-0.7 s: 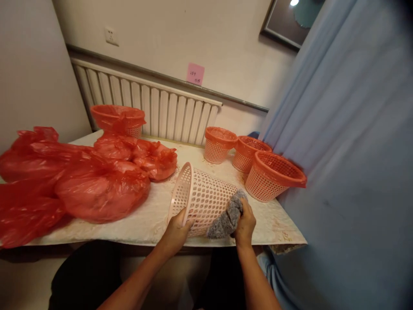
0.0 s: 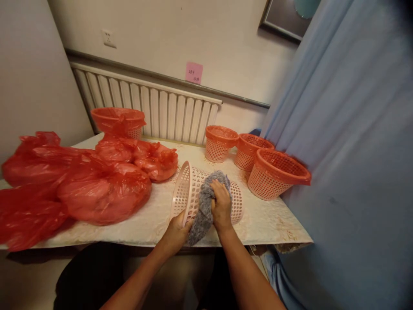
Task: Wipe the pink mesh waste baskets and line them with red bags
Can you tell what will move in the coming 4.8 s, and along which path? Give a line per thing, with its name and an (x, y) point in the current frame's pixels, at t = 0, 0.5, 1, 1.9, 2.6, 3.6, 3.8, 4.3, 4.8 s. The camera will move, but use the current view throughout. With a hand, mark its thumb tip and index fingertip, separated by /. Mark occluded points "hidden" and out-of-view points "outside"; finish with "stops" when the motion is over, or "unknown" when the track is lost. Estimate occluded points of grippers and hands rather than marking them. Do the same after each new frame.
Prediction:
grey cleaning cloth: (206, 205) (227, 208) (227, 206) (226, 203) (225, 203) (188, 199) (189, 200) (224, 198) (209, 208)
left hand: (195, 219)/(199, 211) (193, 224)/(197, 217) (195, 223)/(200, 220) (197, 215)/(201, 209) (195, 212)/(199, 207) (190, 219)/(196, 216) (194, 213)/(197, 208) (192, 207)/(194, 202) (191, 209)/(195, 202)
right hand: (216, 201)/(209, 184) (236, 206)/(232, 191) (236, 206)/(231, 191) (235, 203)/(231, 188) (235, 202)/(235, 188) (199, 197)/(191, 176) (200, 199)/(191, 178) (234, 192)/(228, 180) (216, 220)/(210, 202)

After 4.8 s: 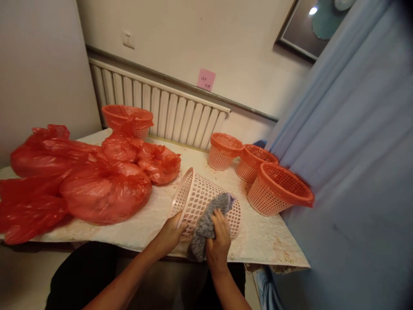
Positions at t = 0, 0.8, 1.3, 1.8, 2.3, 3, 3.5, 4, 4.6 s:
grey cleaning cloth: (208, 222) (192, 212) (232, 222) (194, 218) (189, 215) (234, 224) (196, 216) (224, 215) (191, 219)
left hand: (190, 222)/(195, 215) (197, 222)/(201, 209) (193, 219)/(196, 211) (192, 224)/(199, 214) (190, 239)/(196, 231) (193, 222)/(196, 213) (194, 227)/(198, 214) (190, 228)/(194, 219) (189, 231)/(196, 218)
right hand: (214, 236)/(210, 216) (204, 205)/(197, 186) (243, 218)/(242, 203) (201, 231)/(195, 211) (200, 214)/(194, 192) (244, 222)/(243, 206) (203, 229)/(197, 206) (235, 208)/(232, 193) (200, 233)/(194, 212)

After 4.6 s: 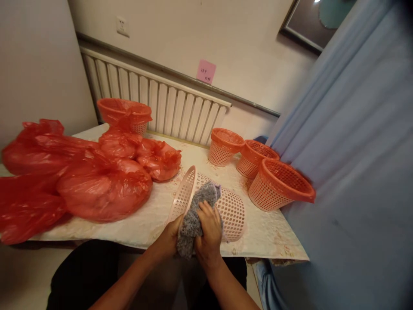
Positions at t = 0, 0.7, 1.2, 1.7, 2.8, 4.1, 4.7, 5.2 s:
grey cleaning cloth: (195, 217) (192, 213) (192, 213) (192, 215) (192, 216) (223, 222) (192, 211) (197, 216)
left hand: (193, 229)/(199, 215) (190, 238)/(195, 233) (190, 238)/(195, 235) (191, 242)/(196, 236) (188, 237)/(192, 238) (192, 220)/(197, 210) (193, 227)/(198, 221) (197, 224)/(203, 212)
right hand: (204, 230)/(198, 209) (201, 219)/(195, 197) (201, 219)/(195, 199) (201, 222)/(195, 202) (201, 223)/(194, 204) (228, 232)/(228, 213) (202, 213)/(196, 191) (209, 218)/(202, 195)

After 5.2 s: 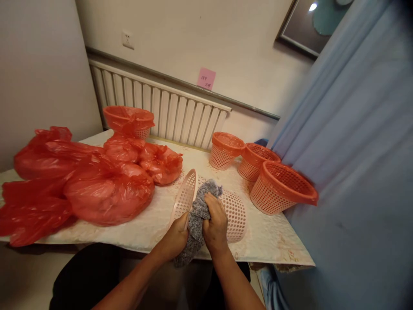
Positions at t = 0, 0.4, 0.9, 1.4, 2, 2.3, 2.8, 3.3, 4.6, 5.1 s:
grey cleaning cloth: (198, 218) (235, 226) (195, 221) (195, 216) (238, 227) (218, 224) (209, 212) (222, 225) (234, 228) (195, 222)
left hand: (198, 225)/(204, 214) (196, 225)/(200, 216) (198, 229)/(203, 217) (199, 237)/(203, 227) (198, 227)/(202, 216) (198, 227)/(203, 215) (195, 231)/(201, 221) (193, 231)/(199, 220) (197, 227)/(202, 215) (197, 239)/(203, 228)
right hand: (210, 220)/(203, 197) (246, 222)/(246, 207) (203, 232)/(196, 212) (207, 214)/(200, 192) (249, 223)/(248, 207) (224, 236)/(222, 213) (222, 204)/(216, 187) (228, 232)/(228, 210) (244, 229)/(247, 210) (204, 228)/(197, 203)

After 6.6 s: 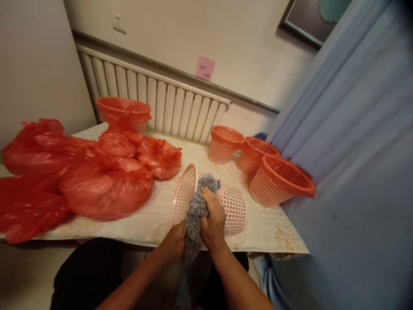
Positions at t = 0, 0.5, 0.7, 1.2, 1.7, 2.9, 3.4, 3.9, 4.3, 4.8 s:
pink mesh waste basket: (208, 205) (205, 205) (199, 204) (205, 206) (205, 206) hidden (201, 209) (201, 208) (200, 213) (212, 212)
grey cleaning cloth: (197, 212) (200, 215) (226, 212) (202, 218) (195, 215) (205, 220) (211, 215) (208, 222) (221, 220) (214, 206)
left hand: (198, 236)/(204, 225) (201, 224)/(206, 213) (197, 227)/(203, 215) (200, 232)/(205, 219) (201, 231)/(204, 218) unknown
right hand: (206, 217)/(199, 194) (213, 216)/(206, 192) (235, 208)/(233, 191) (211, 232)/(205, 210) (206, 218)/(199, 192) (213, 215)/(206, 192) (219, 207)/(213, 185) (219, 219)/(209, 198) (232, 224)/(218, 208) (228, 212)/(218, 196)

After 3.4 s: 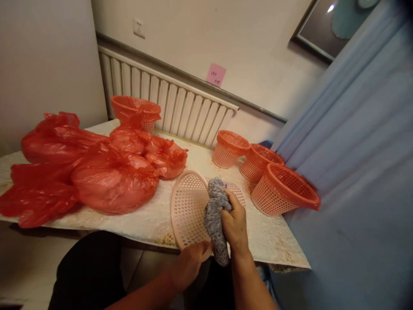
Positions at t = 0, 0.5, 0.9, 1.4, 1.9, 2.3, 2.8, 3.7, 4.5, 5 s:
pink mesh waste basket: (205, 211) (206, 210) (206, 215) (217, 215) (211, 209) (210, 209) (202, 208) (198, 213) (202, 217) (202, 215)
grey cleaning cloth: (217, 217) (214, 224) (226, 223) (221, 209) (221, 213) (240, 220) (236, 212) (206, 213) (208, 222) (205, 222)
left hand: (206, 254)/(216, 252) (209, 258)/(207, 257) (192, 190)/(197, 178) (210, 200)/(208, 204) (201, 212)/(197, 219) (194, 217)/(189, 226) (168, 223)/(166, 227) (182, 209)/(194, 197) (181, 215)/(193, 202) (181, 215)/(191, 203)
right hand: (225, 210)/(220, 188) (225, 222)/(216, 201) (237, 229)/(224, 211) (234, 216)/(225, 199) (228, 216)/(222, 206) (242, 223)/(247, 214) (237, 214)/(240, 209) (214, 214)/(208, 205) (216, 223)/(209, 214) (216, 222)/(208, 214)

